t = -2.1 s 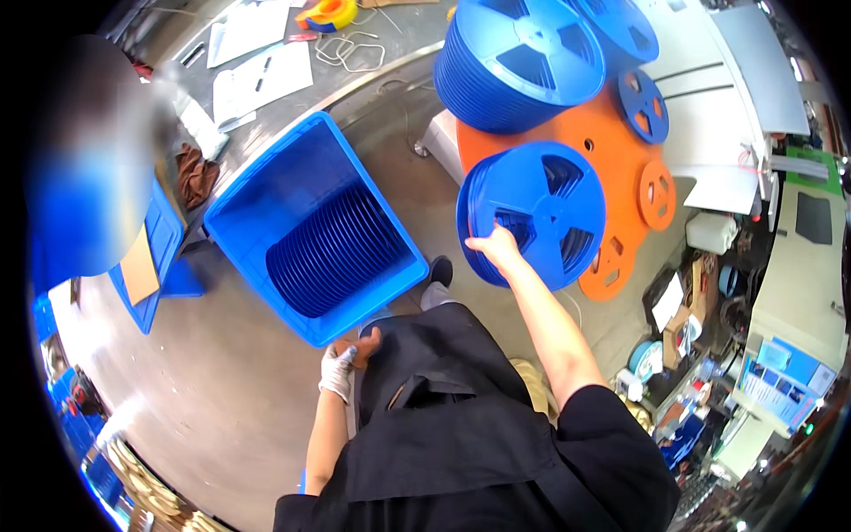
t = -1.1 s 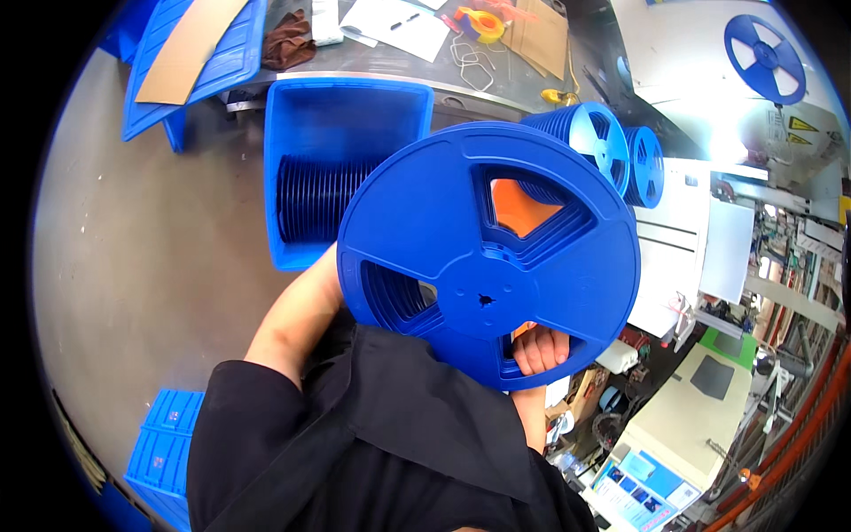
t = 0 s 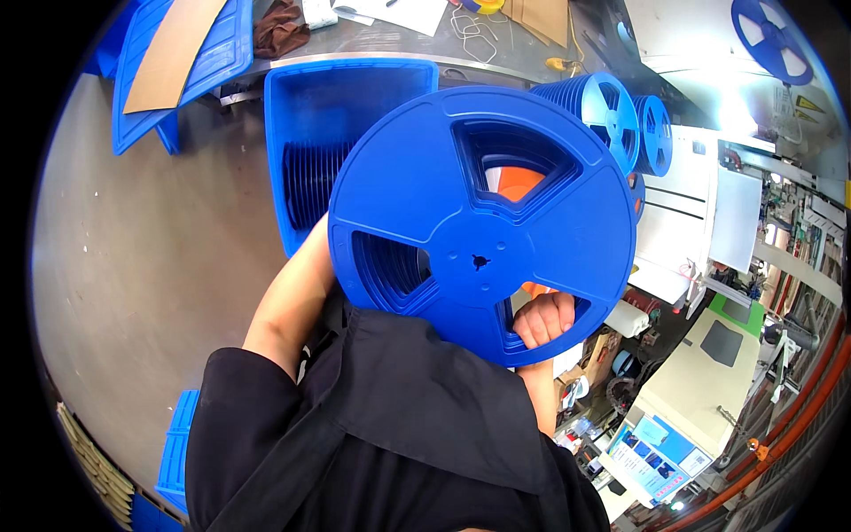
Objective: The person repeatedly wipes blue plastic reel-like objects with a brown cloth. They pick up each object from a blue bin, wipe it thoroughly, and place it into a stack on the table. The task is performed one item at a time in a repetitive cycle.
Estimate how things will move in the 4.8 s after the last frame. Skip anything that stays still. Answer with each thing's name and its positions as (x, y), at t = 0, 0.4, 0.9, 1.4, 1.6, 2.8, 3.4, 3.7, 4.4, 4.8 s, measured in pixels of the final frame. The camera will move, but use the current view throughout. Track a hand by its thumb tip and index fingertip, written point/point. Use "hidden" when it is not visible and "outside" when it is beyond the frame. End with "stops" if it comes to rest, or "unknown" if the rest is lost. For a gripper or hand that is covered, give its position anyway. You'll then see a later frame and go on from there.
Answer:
brown cloth: hidden (410, 175) (600, 322) (607, 352) (614, 369) (610, 375) (608, 382) (606, 376) (605, 373) (602, 350)
stack of blue reels: (481, 237) (500, 247) (496, 248) (516, 259) (510, 261) (499, 259) (502, 263) (496, 263) (491, 260) (480, 255)
left hand: (383, 158)/(393, 155) (392, 194)/(407, 158) (559, 373)/(566, 358) (447, 115)/(467, 93) (504, 124)/(522, 107) (525, 122)/(526, 122) (512, 139)/(515, 138) (486, 160)/(490, 154) (450, 174)/(457, 164) (447, 131)/(450, 123)
right hand: (572, 313)/(568, 327) (581, 334)/(568, 336) (586, 352)/(568, 352) (591, 351)/(574, 356) (587, 354)/(572, 362) (591, 359)/(578, 370) (588, 364)/(575, 374) (585, 364)/(571, 374) (585, 357)/(572, 366) (595, 338)/(567, 354)

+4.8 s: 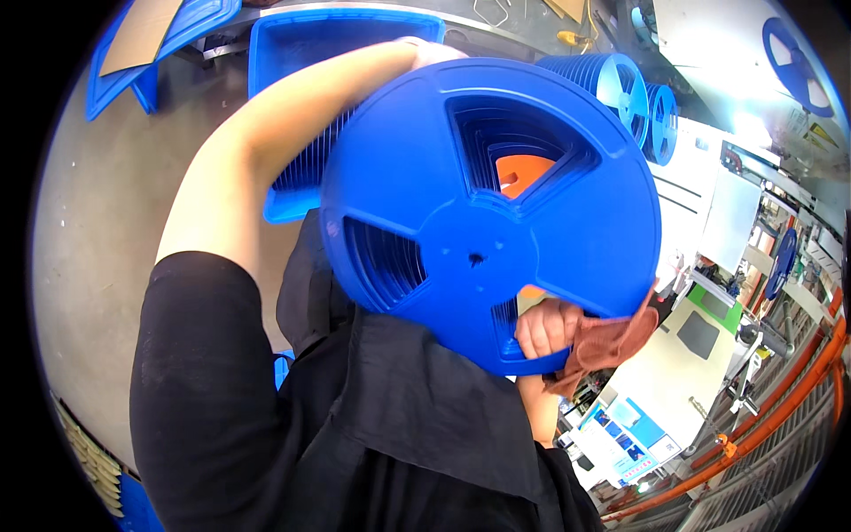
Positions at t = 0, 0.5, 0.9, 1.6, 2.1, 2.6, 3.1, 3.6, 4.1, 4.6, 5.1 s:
brown cloth: (609, 343) (640, 248) (516, 147) (397, 199) (363, 238) (322, 195) (327, 166) (390, 99) (414, 104) (343, 128) (269, 185)
stack of blue reels: (487, 229) (496, 183) (539, 188) (541, 193) (534, 209) (527, 206) (520, 210) (517, 222) (519, 227) (520, 214) (433, 126)
blue plastic reel: hidden hidden hidden (542, 182) (508, 166) (423, 97) (400, 84) (406, 56) (421, 66) (363, 72) (270, 94)
left hand: (459, 88)/(461, 80) (601, 294)/(648, 265) (528, 154)/(547, 130) (402, 189)/(441, 156) (392, 211)/(423, 192) (330, 147)/(342, 140) (331, 122)/(343, 116) (390, 75)/(392, 72) (414, 81)/(417, 84) (337, 101)/(341, 96) (252, 155)/(253, 141)
right hand: (604, 330)/(573, 344) (624, 299)/(588, 302) (633, 284)/(595, 276) (634, 270)/(605, 266) (613, 216)/(584, 188) (585, 236)/(570, 215) (577, 249)/(565, 232) (562, 265)/(552, 249) (558, 269)/(548, 254) (565, 253)/(554, 240) (448, 154)/(438, 153)

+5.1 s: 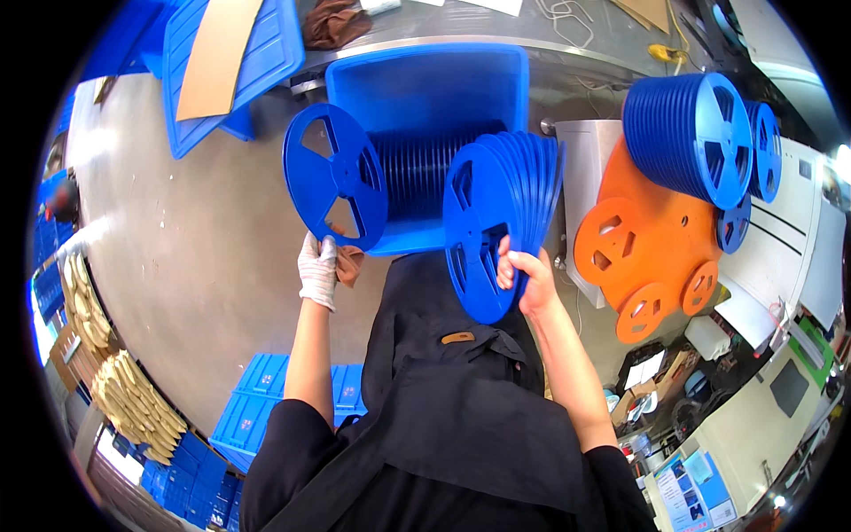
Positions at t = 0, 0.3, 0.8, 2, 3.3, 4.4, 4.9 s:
brown cloth: (348, 265) (344, 296) (348, 297) (357, 268) (370, 249) hidden (400, 268)
stack of blue reels: (497, 219) (417, 189) (405, 180) (380, 151) (383, 169) (516, 265) (536, 273)
blue plastic reel: (338, 176) (323, 200) (329, 199) (331, 177) (361, 171) (367, 178) (367, 178)
left hand: (329, 238)/(329, 222) (322, 272)/(322, 255) (330, 274)/(330, 259) (331, 232)/(327, 229) (356, 225)/(337, 218) (386, 206)/(378, 182) (396, 243)/(392, 234)
right hand: (512, 253)/(505, 249) (428, 203)/(425, 206) (415, 165)/(415, 174) (362, 171)/(367, 174) (395, 164)/(395, 172) (547, 310)/(535, 307) (578, 328)/(564, 319)

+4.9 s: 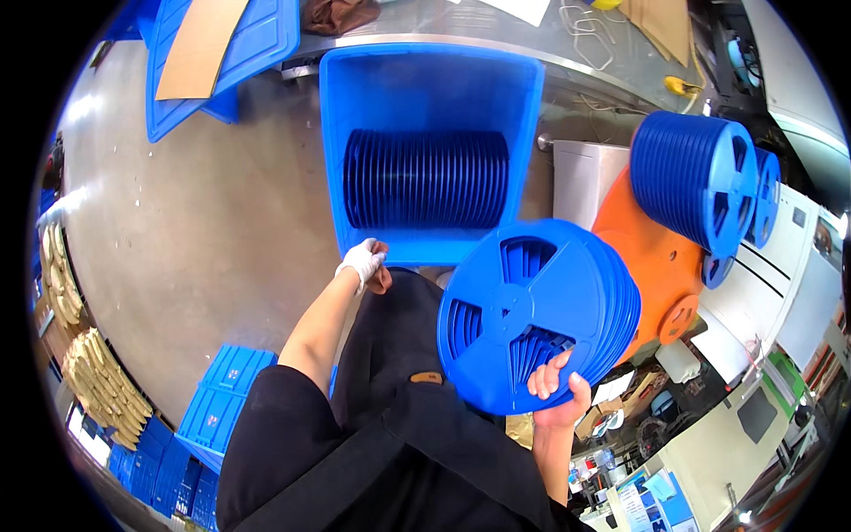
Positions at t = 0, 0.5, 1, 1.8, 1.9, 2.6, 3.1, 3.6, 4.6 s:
brown cloth: (380, 279) hidden hidden (381, 335) (380, 327) (466, 189) (478, 186) (479, 189) (423, 339)
stack of blue reels: (536, 315) (573, 358) (569, 367) (594, 367) (591, 365) (589, 368) (595, 365) (603, 360) (598, 384)
blue plastic reel: hidden (572, 355) (572, 362) (507, 243) (498, 231) (474, 123) (477, 116) (475, 122) hidden
left hand: (378, 253)/(375, 242) (420, 269)/(453, 260) (427, 301)/(460, 306) (396, 297)/(415, 292) (392, 290)/(409, 283) (458, 159)/(460, 154) (473, 157)/(472, 154) (476, 163)/(466, 155) (451, 308)/(487, 303)
right hand: (575, 377)/(560, 365) (631, 459)/(618, 445) (643, 446)/(630, 430) (634, 396)/(624, 377) (631, 396)/(621, 378) (613, 402)/(606, 388) (616, 399)/(609, 385) (617, 400)/(609, 385) (661, 403)/(639, 361)

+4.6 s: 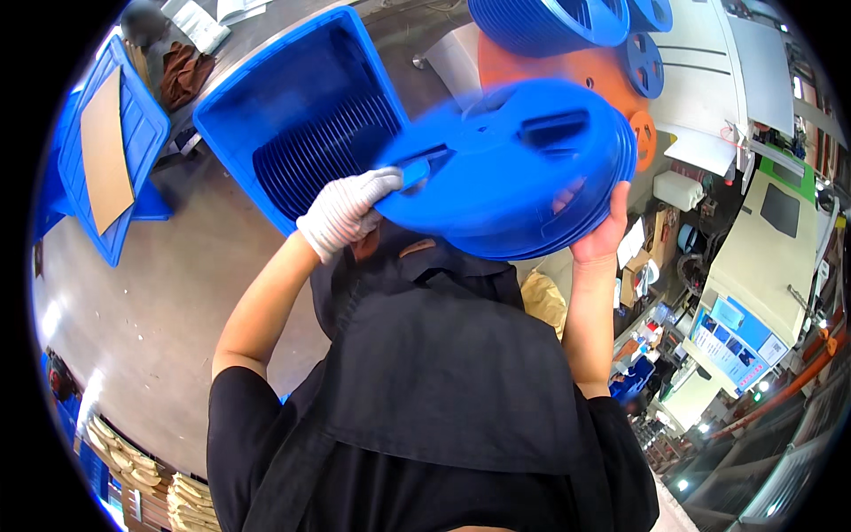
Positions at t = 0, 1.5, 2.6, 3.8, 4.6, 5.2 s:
brown cloth: (366, 243) (365, 117) (359, 221) (355, 125) (375, 210) (335, 225)
stack of blue reels: (552, 199) (542, 188) (543, 161) (527, 168) (552, 161) (522, 179)
blue plastic reel: (495, 153) (344, 70) hidden hidden hidden hidden
blue plastic reel: hidden hidden (415, 106) (328, 78) hidden hidden
blue plastic reel: hidden hidden hidden hidden (489, 123) (373, 120)
left hand: (375, 207)/(397, 183) (356, 91)/(355, 89) (358, 176)/(371, 168) (332, 103)/(341, 102) (381, 176)/(406, 156) (322, 192)/(342, 186)
right hand: (629, 184)/(577, 158) (584, 202)/(567, 199) (584, 147)/(556, 144) (580, 174)/(555, 172) (624, 142)/(579, 121) (595, 174)/(561, 165)

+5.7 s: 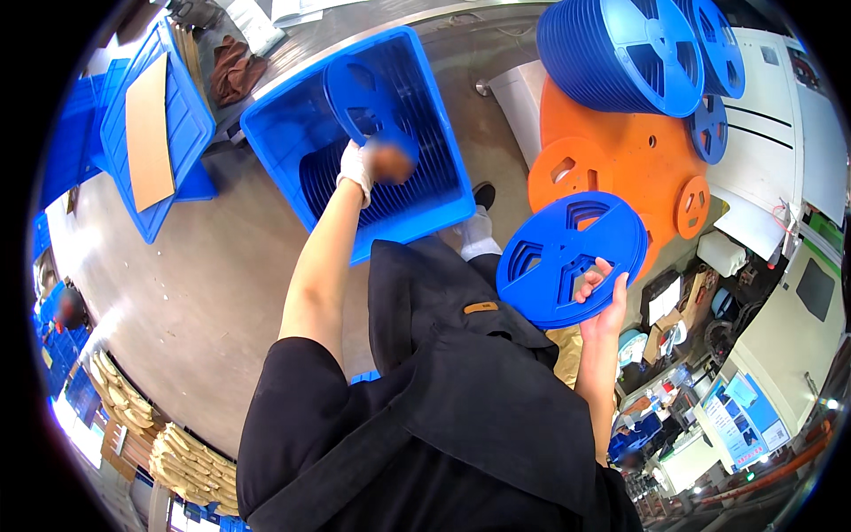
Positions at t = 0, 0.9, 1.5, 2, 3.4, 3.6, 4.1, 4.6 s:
brown cloth: (390, 164) (380, 224) (374, 279) (369, 249) (414, 277) (404, 294) (369, 279) (377, 181)
stack of blue reels: (572, 259) (567, 222) hidden hidden hidden hidden hidden hidden
blue plastic reel: hidden (566, 220) (454, 177) (373, 165) hidden hidden hidden hidden
blue plastic reel: hidden hidden (593, 269) (569, 259) (547, 217) (496, 193) (433, 180) (360, 124)
left hand: (374, 138)/(378, 137) (447, 238)/(480, 232) (393, 242)/(385, 247) (356, 223)/(362, 213) (435, 243)/(447, 225) (417, 254)/(434, 252) (370, 245)/(380, 239) (360, 159)/(362, 156)
right hand: (628, 273)/(600, 259) (667, 281)/(641, 250) (646, 266)/(621, 255) (621, 282)/(599, 274) (684, 285)/(639, 232) (671, 274)/(630, 233) (608, 269)/(583, 257) (559, 274)/(543, 269)

